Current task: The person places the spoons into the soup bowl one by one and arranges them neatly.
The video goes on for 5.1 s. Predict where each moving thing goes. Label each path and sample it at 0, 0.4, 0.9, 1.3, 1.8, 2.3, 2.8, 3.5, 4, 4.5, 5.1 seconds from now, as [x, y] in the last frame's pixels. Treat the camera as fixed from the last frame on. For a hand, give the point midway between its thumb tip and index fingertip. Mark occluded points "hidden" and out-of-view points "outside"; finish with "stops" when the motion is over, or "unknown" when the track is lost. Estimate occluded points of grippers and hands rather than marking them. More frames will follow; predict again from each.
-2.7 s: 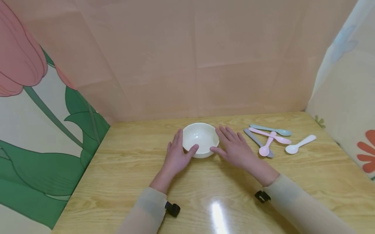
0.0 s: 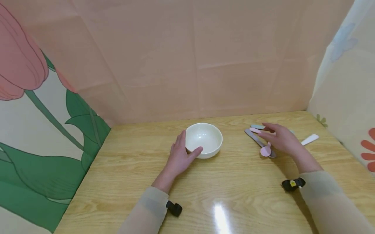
long pink spoon: [268, 135] [268, 135] [268, 135] [269, 135] [269, 136] [269, 137] [265, 134] [250, 129] [241, 127] [230, 125] [218, 125]
right hand: [268, 128] [269, 129] [269, 129] [268, 131] [268, 132] [267, 130] [264, 124] [253, 117] [245, 115] [235, 110] [224, 110]

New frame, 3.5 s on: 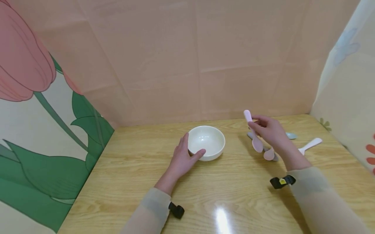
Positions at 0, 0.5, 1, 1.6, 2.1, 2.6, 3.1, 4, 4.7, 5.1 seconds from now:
long pink spoon: [253, 131] [244, 129] [232, 128] [221, 128] [213, 130] [207, 134] [204, 136] [203, 139] stops
right hand: [255, 119] [248, 117] [238, 113] [227, 112] [219, 116] [213, 121] [209, 124] [207, 127] [207, 127] [212, 124]

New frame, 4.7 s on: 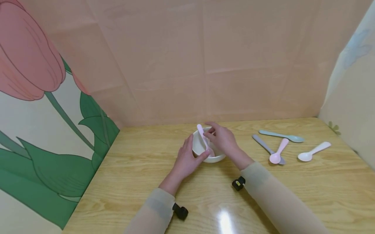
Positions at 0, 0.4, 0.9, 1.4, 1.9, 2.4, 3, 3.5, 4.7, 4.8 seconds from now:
right hand: [212, 128] [216, 125] [224, 124] [231, 122] [242, 122] [253, 122] [265, 123] [274, 122] [283, 126] [284, 127]

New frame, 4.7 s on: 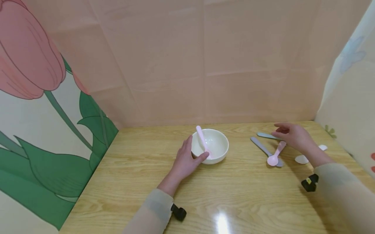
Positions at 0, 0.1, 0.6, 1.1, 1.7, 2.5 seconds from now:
right hand: [281, 129] [281, 129] [282, 132] [283, 134] stops

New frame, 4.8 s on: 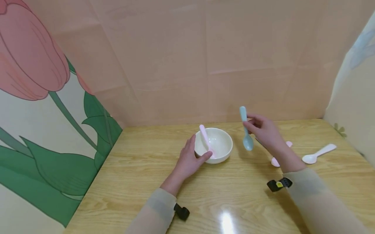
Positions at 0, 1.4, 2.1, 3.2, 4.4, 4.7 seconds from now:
light blue spoon: [246, 129] [219, 132] [213, 137] [211, 139] [209, 141] [209, 142]
right hand: [250, 119] [226, 118] [219, 123] [216, 127] [216, 129] [220, 127]

